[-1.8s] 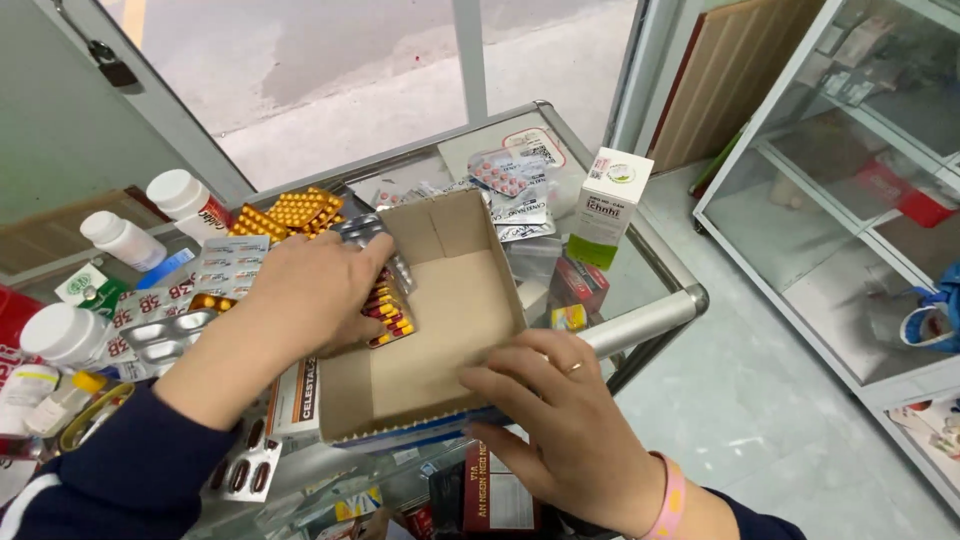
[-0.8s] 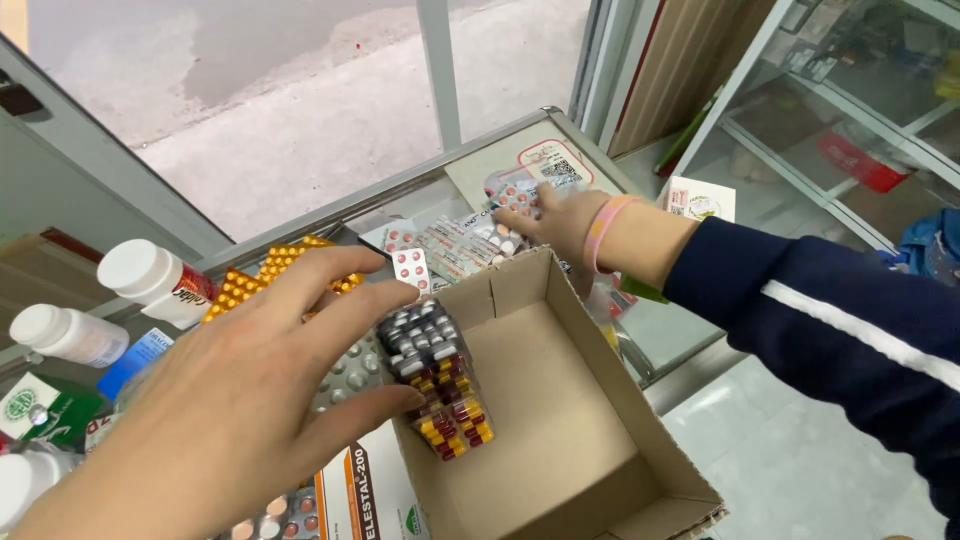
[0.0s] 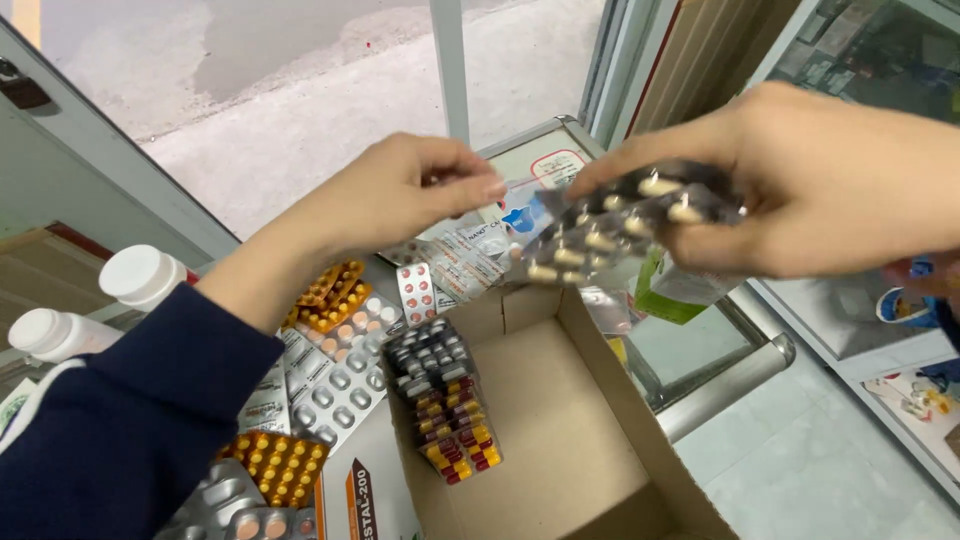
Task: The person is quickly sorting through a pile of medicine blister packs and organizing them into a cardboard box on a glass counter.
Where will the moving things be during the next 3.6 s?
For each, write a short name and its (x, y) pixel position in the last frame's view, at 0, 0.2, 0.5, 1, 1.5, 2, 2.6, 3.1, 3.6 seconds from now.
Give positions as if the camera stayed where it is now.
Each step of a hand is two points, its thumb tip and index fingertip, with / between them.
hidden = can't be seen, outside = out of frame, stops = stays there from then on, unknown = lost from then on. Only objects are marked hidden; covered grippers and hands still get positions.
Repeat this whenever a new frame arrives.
cream capsule blister packs: (622, 228) (576, 279) (523, 325) (530, 364) (510, 342) (489, 321) stops
red tablet blister strip: (551, 234) (558, 241) (572, 254) (705, 356) (666, 373) (555, 430) (561, 417) (603, 410) (559, 442)
silver foil pack with black lettering: hidden hidden hidden hidden hidden (462, 203) (506, 172) (516, 325) (503, 397)
left hand: (492, 191)/(492, 191) (576, 305)/(581, 209) (506, 322)/(511, 266) (523, 342)/(508, 298) (498, 327)/(520, 326) (481, 220)/(468, 191) (507, 193)/(490, 177) (491, 371)/(519, 361) (383, 376)/(415, 334)
right hand: (676, 238)/(568, 206) (619, 306)/(597, 288) (559, 305)/(546, 258) (676, 390)/(664, 361) (649, 382)/(654, 394) (560, 431)/(552, 442) (557, 414)/(554, 423) (616, 410)/(601, 421) (545, 460)/(550, 467)

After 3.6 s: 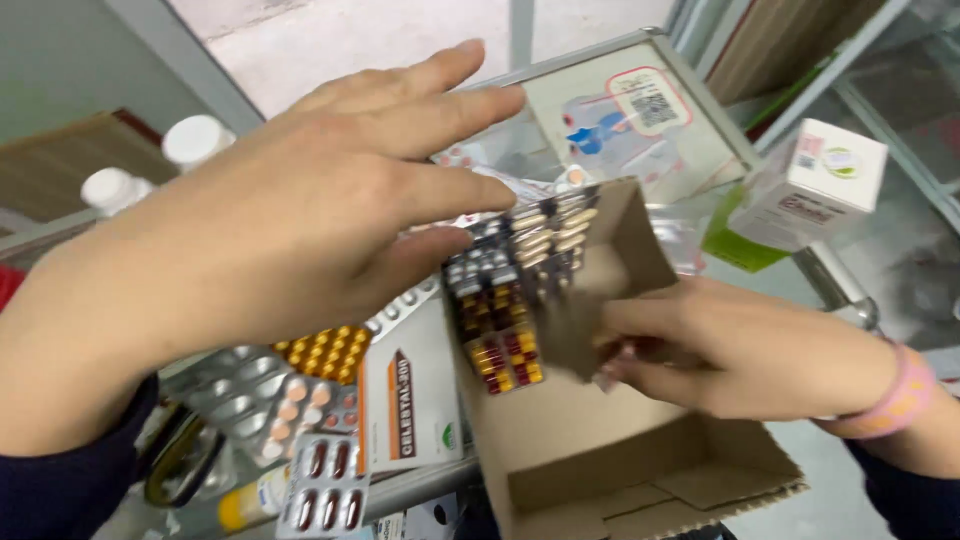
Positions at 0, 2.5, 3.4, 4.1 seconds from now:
red tablet blister strip: (615, 364) (587, 379) stops
bunch of orange blister packs: hidden (325, 160) (349, 159) outside
left hand: (460, 251)/(498, 213) (251, 164)/(227, 169) (290, 170)/(284, 137) outside
right hand: (605, 375)/(607, 383) (545, 219)/(546, 174) (339, 142)/(349, 126) outside

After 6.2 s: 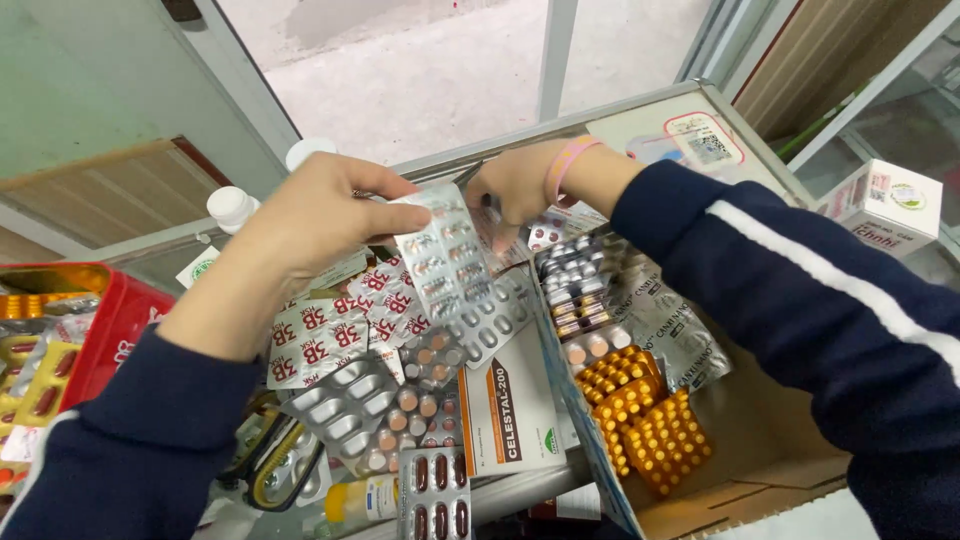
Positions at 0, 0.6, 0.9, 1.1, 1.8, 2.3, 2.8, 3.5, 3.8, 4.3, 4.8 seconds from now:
bunch of orange blister packs: (642, 417) (642, 417) (642, 417) (642, 417) (642, 417) (642, 417) (642, 417) (665, 404) (646, 405) (621, 355) (651, 388)
silver blister pack with orange and black labels: (444, 252) (518, 174) (612, 78) (674, 137) (719, 249) (772, 255) (738, 407) (714, 369) (736, 379) (694, 352) (684, 300)
silver foil packs with orange stripes: (498, 233) (544, 170) (669, 115) (739, 186) (717, 264) (717, 248) (665, 359) hidden hidden hidden hidden
silver 3B packs with red lettering: (338, 327) (338, 327) (338, 327) (338, 327) (338, 327) (338, 327) (338, 327) (338, 327) (338, 327) (338, 327) (363, 307)
left hand: (426, 223)/(421, 195) (500, 109)/(500, 121) (519, 232)/(487, 191) (510, 238)/(496, 204) (735, 212)/(709, 194) (700, 207)/(751, 153) (634, 406)/(680, 358) (725, 429)/(672, 457) (713, 466)/(698, 476) (646, 414)/(649, 436) (350, 338)/(333, 291)
right hand: (500, 255)/(471, 211) (528, 150)/(531, 109) (683, 78)/(676, 38) (750, 139)/(765, 100) (733, 184)/(702, 181) (823, 284)/(759, 218) (755, 385)/(781, 373) (735, 358)/(727, 370) (703, 363)/(735, 372) (662, 338)/(684, 357) (703, 294)/(685, 292)

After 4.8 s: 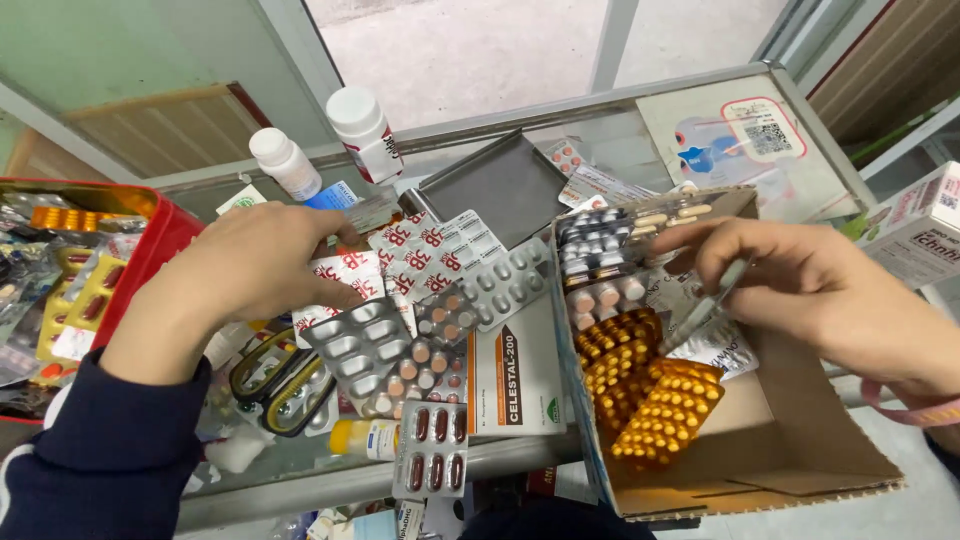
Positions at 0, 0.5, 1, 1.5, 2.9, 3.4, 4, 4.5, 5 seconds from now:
bunch of orange blister packs: (645, 387) (645, 387) (645, 387) (645, 387) (637, 381) (640, 380) (620, 377) (600, 397) (584, 413)
silver blister pack with orange and black labels: (708, 305) (759, 259) (764, 287) (787, 348) hidden hidden hidden hidden hidden
silver 3B packs with red lettering: (375, 270) (404, 252) (438, 172) (711, 185) (573, 262) (562, 254) (547, 254) (654, 332) (713, 334)
dark grey foil blister pack: hidden hidden (476, 245) hidden (646, 248) (639, 240) (633, 236) (731, 345) (766, 332)
left hand: (359, 299)/(349, 251) (438, 237)/(392, 233) (436, 163)/(426, 151) (673, 186)/(687, 93) (558, 257)/(555, 219) (546, 248)/(543, 209) (533, 249)/(533, 196) (616, 361)/(622, 296) (672, 350)/(669, 321)
right hand: (728, 300)/(708, 295) (790, 264)/(754, 224) (793, 291)/(733, 256) (810, 345)/(756, 343) (667, 404)/(691, 370) (688, 414)/(677, 391) (655, 375)/(617, 363) (643, 445)/(626, 399) (704, 373)/(714, 367)

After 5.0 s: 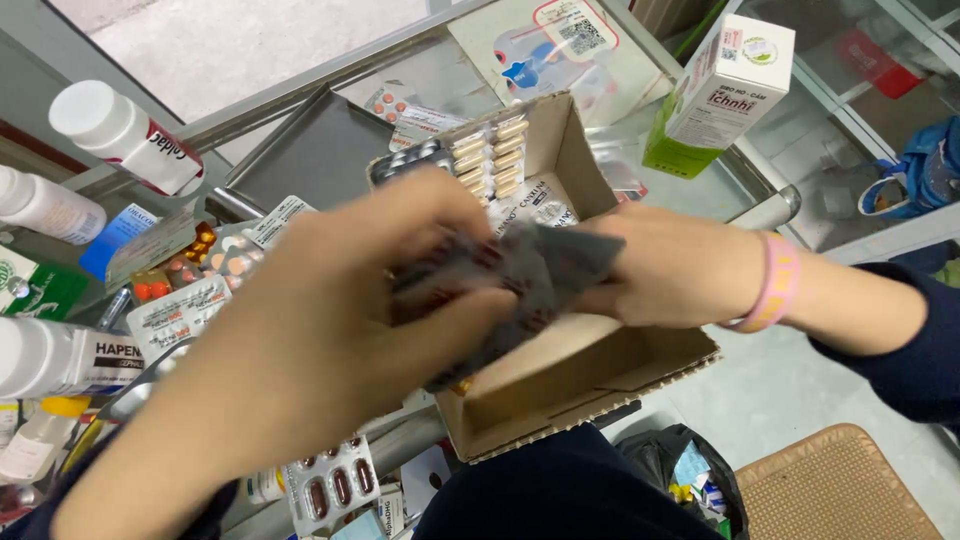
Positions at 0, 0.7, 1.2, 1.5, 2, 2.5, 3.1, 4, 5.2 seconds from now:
bunch of orange blister packs: (462, 386) (466, 346) (455, 273) stops
silver 3B packs with red lettering: (465, 300) (264, 298) (467, 333) (494, 321) (431, 338) hidden hidden (488, 368) hidden
dark grey foil blister pack: (570, 258) (415, 222) (569, 296) (603, 327) hidden hidden hidden (471, 327) (471, 327)
peach and white tablet blister packs: (283, 329) (283, 329) (283, 329) (283, 329) (283, 329) (283, 329) (283, 329) (233, 296) (528, 376)
left hand: (489, 308)/(475, 279) (372, 324)/(343, 259) (476, 359)/(470, 324) (518, 346)/(505, 312) (455, 343)/(443, 309) (476, 369)/(514, 332) (528, 375)/(536, 376) (201, 297)/(155, 271) (514, 445)/(534, 348)
right hand: (563, 304)/(572, 294) (486, 284)/(457, 283) (591, 373)/(521, 252) (610, 335)/(599, 336) (509, 326)/(510, 320) (515, 336)/(486, 300) (548, 380)/(557, 355) (499, 396)/(553, 355) (517, 337)/(567, 348)

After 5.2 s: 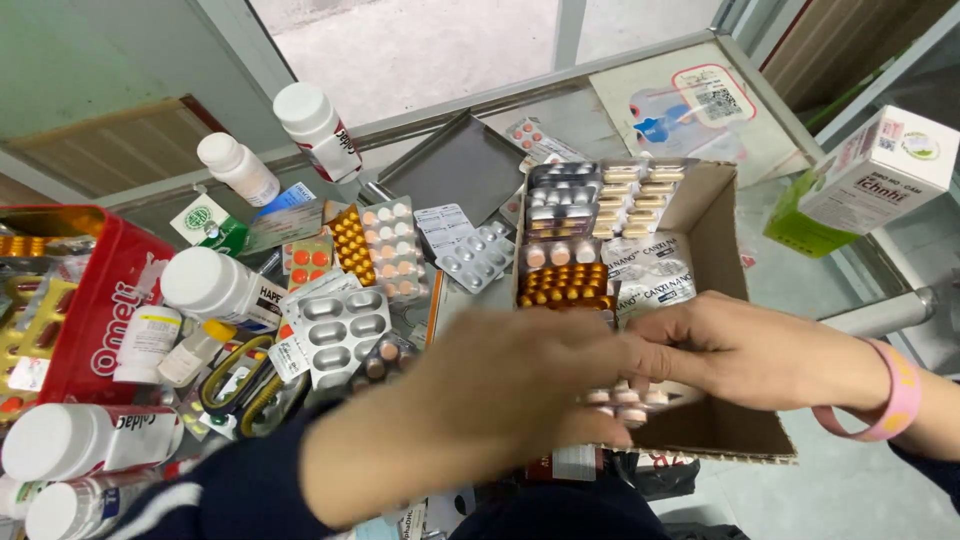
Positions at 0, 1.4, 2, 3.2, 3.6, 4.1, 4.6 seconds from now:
red tablet blister strip: hidden (651, 308) (651, 308) (677, 249) (706, 282) (670, 242) hidden
silver foil pack with black lettering: (648, 274) (647, 201) (650, 204) (687, 163) stops
peach and white tablet blister packs: (393, 247) (384, 234) (388, 247) (379, 131) (699, 195) (648, 203) (647, 208)
silver oval tablet blister packs: (468, 249) (468, 249) (468, 249) (468, 249) (468, 249) (485, 247) (463, 211)
left hand: (614, 449)/(655, 364) (378, 224)/(364, 213) (389, 240)/(368, 218) (382, 163)/(387, 93) (674, 202)/(678, 161) (509, 258)/(471, 184) (456, 216)/(475, 176)
right hand: (624, 358)/(669, 381) (682, 174)/(674, 136) (682, 209)/(663, 120) (665, 259)/(674, 237) (727, 290)/(746, 293) (718, 190)/(703, 205) (626, 278)/(649, 281)

